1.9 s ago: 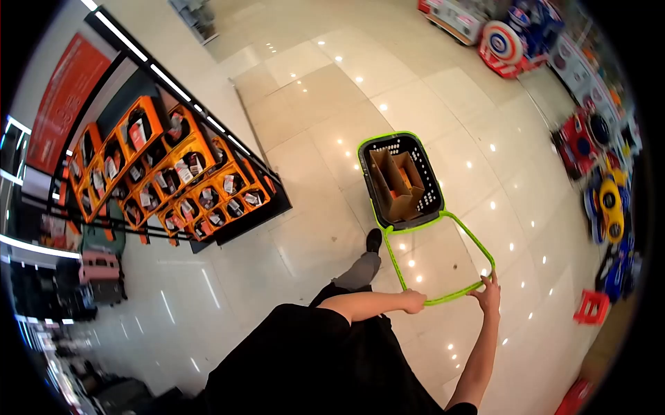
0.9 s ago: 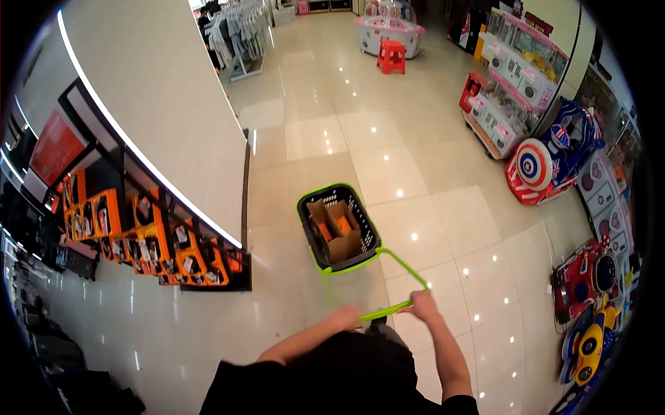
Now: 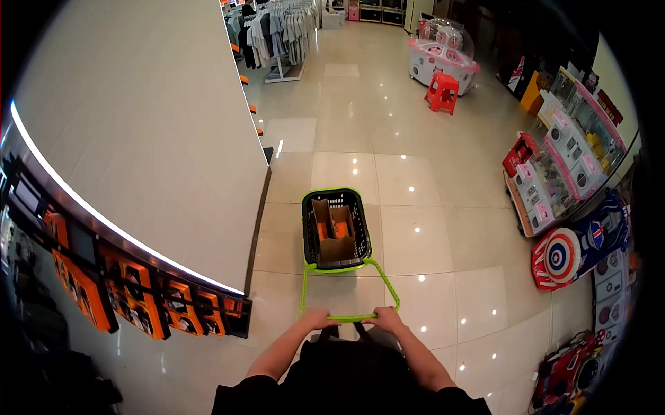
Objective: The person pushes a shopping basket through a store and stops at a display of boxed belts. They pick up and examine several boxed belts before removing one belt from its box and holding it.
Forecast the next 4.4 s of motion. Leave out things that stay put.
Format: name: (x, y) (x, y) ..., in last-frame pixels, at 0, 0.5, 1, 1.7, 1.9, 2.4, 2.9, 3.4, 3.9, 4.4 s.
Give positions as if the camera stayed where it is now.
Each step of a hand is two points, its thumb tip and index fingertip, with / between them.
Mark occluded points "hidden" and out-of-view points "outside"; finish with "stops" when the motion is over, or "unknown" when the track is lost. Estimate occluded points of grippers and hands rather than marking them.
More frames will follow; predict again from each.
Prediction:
black wheeled shopping basket with green handle: (336, 232) (334, 172) (320, 132) (301, 98) (295, 96) (279, 110) (262, 110) (252, 110) (239, 111) (223, 115)
left hand: (340, 325)/(325, 322) (328, 232)/(307, 238) (336, 170)/(321, 181) (324, 117)/(313, 130) (319, 112)/(309, 123) (303, 115)/(297, 125) (290, 110)/(287, 119) (280, 104)/(279, 111) (261, 105)/(259, 112) (239, 114)/(237, 119)
right hand: (362, 323)/(377, 318) (351, 233)/(359, 232) (355, 169)/(360, 169) (338, 117)/(343, 116) (330, 109)/(334, 109) (311, 114)/(313, 113) (295, 108)/(296, 107) (283, 101)/(284, 101) (264, 104)/(265, 103) (243, 112)/(245, 113)

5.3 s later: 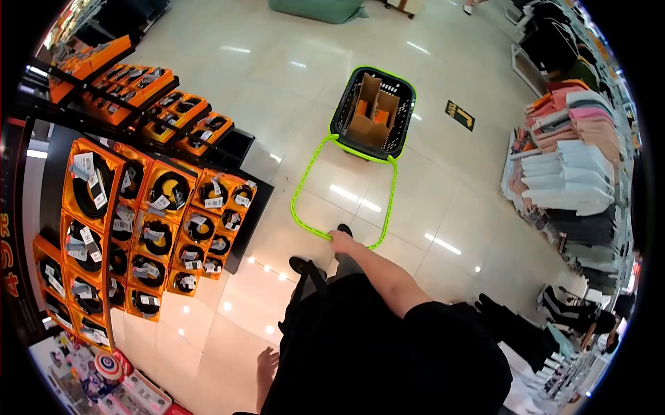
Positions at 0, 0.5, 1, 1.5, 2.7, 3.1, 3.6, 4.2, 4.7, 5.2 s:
black wheeled shopping basket with green handle: (372, 116) (370, 117) (340, 125) stops
orange box with black belt and black-and-white tag: (91, 182) (91, 182) (91, 182) (91, 182) (63, 125) (166, 289) (148, 324) (128, 330) (119, 330) (120, 328)
left hand: (269, 347)/(272, 347) (269, 355)/(275, 355) (235, 369)/(243, 368) (242, 371)/(247, 368) (170, 355)/(179, 351) (109, 354)/(111, 332) (102, 369)/(101, 351) (98, 369)/(77, 351) (80, 362)/(66, 351) (77, 375)/(65, 366)
right hand: (326, 244)/(328, 237) (358, 246)/(358, 250) (275, 285)/(280, 281) (22, 263)/(23, 247) unknown

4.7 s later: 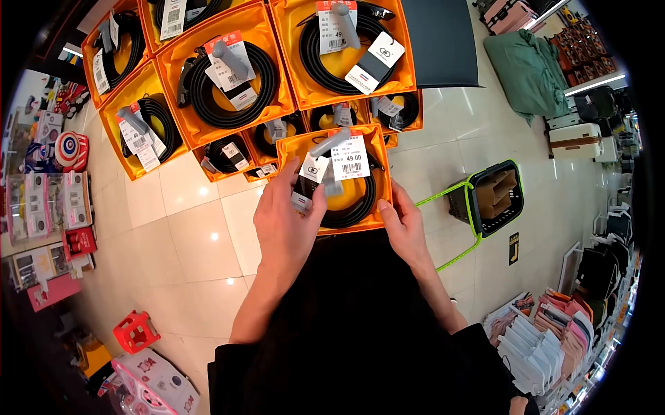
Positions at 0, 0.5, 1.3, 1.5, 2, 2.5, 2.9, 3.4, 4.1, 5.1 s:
orange box with black belt and black-and-white tag: (336, 182) (342, 182) (474, 63) (450, 40) (443, 42) (461, 32) stops
orange box with black belt and white tags: (187, 15) (187, 15) (187, 15) (187, 15) (187, 15) (187, 15) outside outside (362, 241) (371, 270)
left hand: (315, 188)/(295, 160) (294, 198)/(281, 175) (390, 155)/(374, 88) (380, 131)/(388, 91) (431, 119)/(441, 86) (111, 112)/(82, 96) (94, 118)/(83, 97) (58, 162)/(42, 143) (317, 276)/(272, 231) (365, 325)/(378, 315)
right hand: (382, 202)/(384, 176) (392, 202)/(391, 177) (535, 93)/(523, 77) (512, 60)/(497, 52) (494, 66)/(492, 71) outside outside outside (431, 260)/(438, 233) (432, 281)/(440, 258)

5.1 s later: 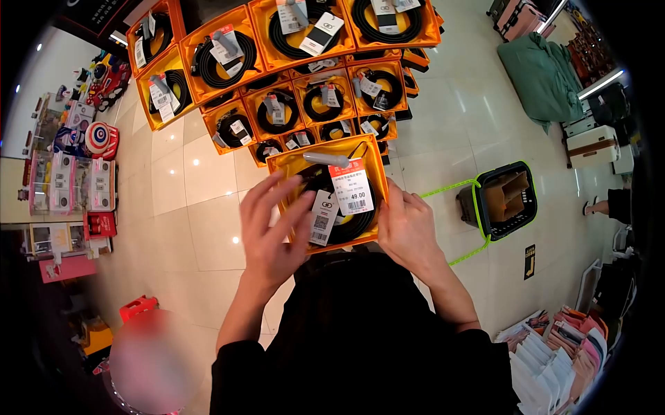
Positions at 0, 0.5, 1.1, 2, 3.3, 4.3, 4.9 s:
black wheeled shopping basket with green handle: (500, 201) (500, 201) (500, 201) (500, 201) (500, 201) (511, 221) (499, 254)
orange box with black belt and white tags: (330, 195) (247, 162) (203, 5) outside stops
left hand: (303, 212)/(308, 193) (228, 218)/(202, 171) (131, 90)/(120, 86) (134, 74)/(139, 68) (312, 229)/(310, 232) (411, 239)/(405, 214) (421, 330)/(404, 312)
right hand: (384, 205)/(386, 180) (315, 164)/(311, 143) outside outside (396, 293)/(390, 295) (414, 262)/(415, 274) (429, 343)/(438, 345)

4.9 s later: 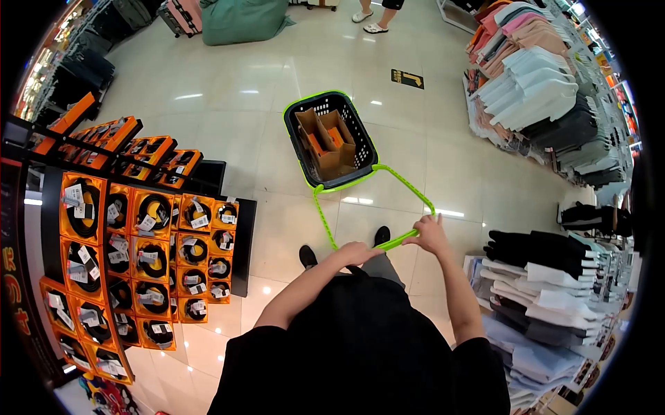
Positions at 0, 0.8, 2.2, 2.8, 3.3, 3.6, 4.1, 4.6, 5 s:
black wheeled shopping basket with green handle: (331, 142) (324, 105) (215, 52) (167, 60) (137, 58) (126, 58) (108, 79) (97, 92) (93, 94)
left hand: (382, 252)/(357, 263) (416, 161)/(401, 172) (279, 27)/(277, 39) (209, 35)/(206, 49) (168, 53)/(166, 63) (154, 53)/(151, 63) (136, 70)/(133, 78) (127, 105)/(130, 111) (159, 87)/(163, 85)
right hand: (404, 245)/(416, 231) (431, 139)/(432, 123) (284, 15)/(282, 11) (219, 28)/(223, 24) (170, 43)/(175, 39) (158, 43)/(162, 41) (140, 60)/(145, 57) (127, 72)/(130, 70) (128, 81)/(130, 78)

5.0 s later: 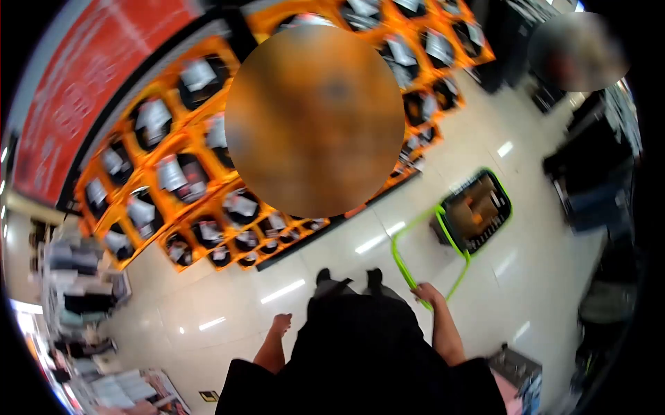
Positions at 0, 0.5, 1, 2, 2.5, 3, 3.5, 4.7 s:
black wheeled shopping basket with green handle: (472, 214) (495, 210) (487, 218) (430, 188) stops
orange box with black belt and 89.00 price tag: (203, 77) (203, 77) (203, 77) (203, 77) (203, 77) (198, 73) (189, 84) (232, 142)
left hand: (289, 316)/(292, 319) (287, 296)/(286, 298) (295, 308)/(294, 311) (264, 279)/(268, 277) (227, 230)/(226, 216) (200, 139)/(180, 118) (170, 158)/(161, 144) (224, 147)/(201, 134)
right hand: (409, 291)/(415, 296) (427, 314)/(429, 312) (425, 327)/(430, 322) (383, 219)/(380, 221) (232, 65)/(242, 60) (237, 65)/(247, 64) (238, 67)/(251, 67) (276, 156)/(284, 126)

